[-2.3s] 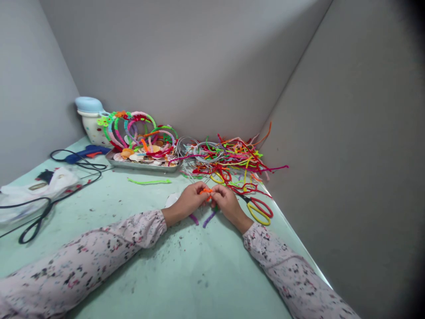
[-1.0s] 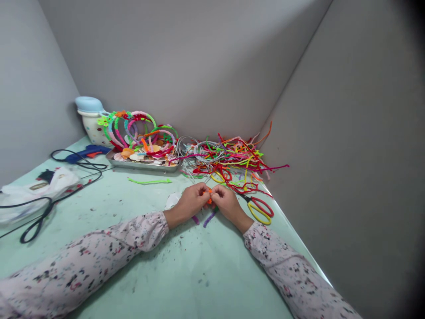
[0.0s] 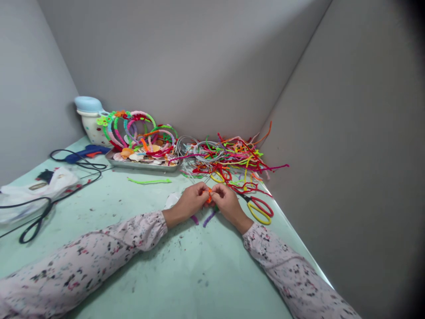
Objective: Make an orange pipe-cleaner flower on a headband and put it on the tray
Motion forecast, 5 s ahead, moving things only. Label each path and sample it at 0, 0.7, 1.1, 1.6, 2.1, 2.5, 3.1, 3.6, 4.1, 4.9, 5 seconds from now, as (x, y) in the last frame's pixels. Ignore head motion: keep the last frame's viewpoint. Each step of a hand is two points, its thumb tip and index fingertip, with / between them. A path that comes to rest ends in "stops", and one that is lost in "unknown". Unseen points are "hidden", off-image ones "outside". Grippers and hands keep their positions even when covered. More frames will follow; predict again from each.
orange pipe-cleaner flower: (210, 195) (209, 194) (208, 193) (208, 191) (207, 191) (206, 191) (208, 190) (205, 187) (206, 189) (209, 188) (210, 187)

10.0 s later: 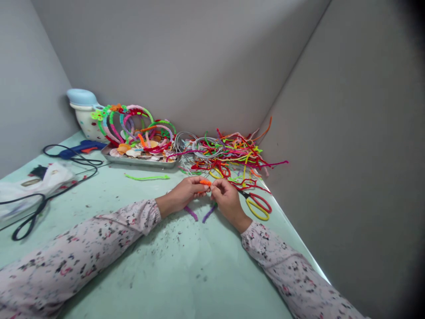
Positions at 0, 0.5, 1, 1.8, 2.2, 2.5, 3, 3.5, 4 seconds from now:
left hand: (210, 190)/(211, 186) (209, 190)/(210, 186) (208, 189)/(209, 185) (209, 185)/(210, 182) (207, 186)/(208, 175) (208, 185)/(208, 179) (210, 186)/(210, 177) (210, 185)/(210, 182) (210, 190)/(213, 186)
right hand: (212, 187)/(212, 189) (213, 188)/(212, 190) (213, 187)/(211, 188) (216, 182)/(213, 182) (215, 185)/(215, 181) (215, 185)/(216, 180) (217, 183)/(214, 178) (215, 186)/(212, 181) (212, 192)/(207, 181)

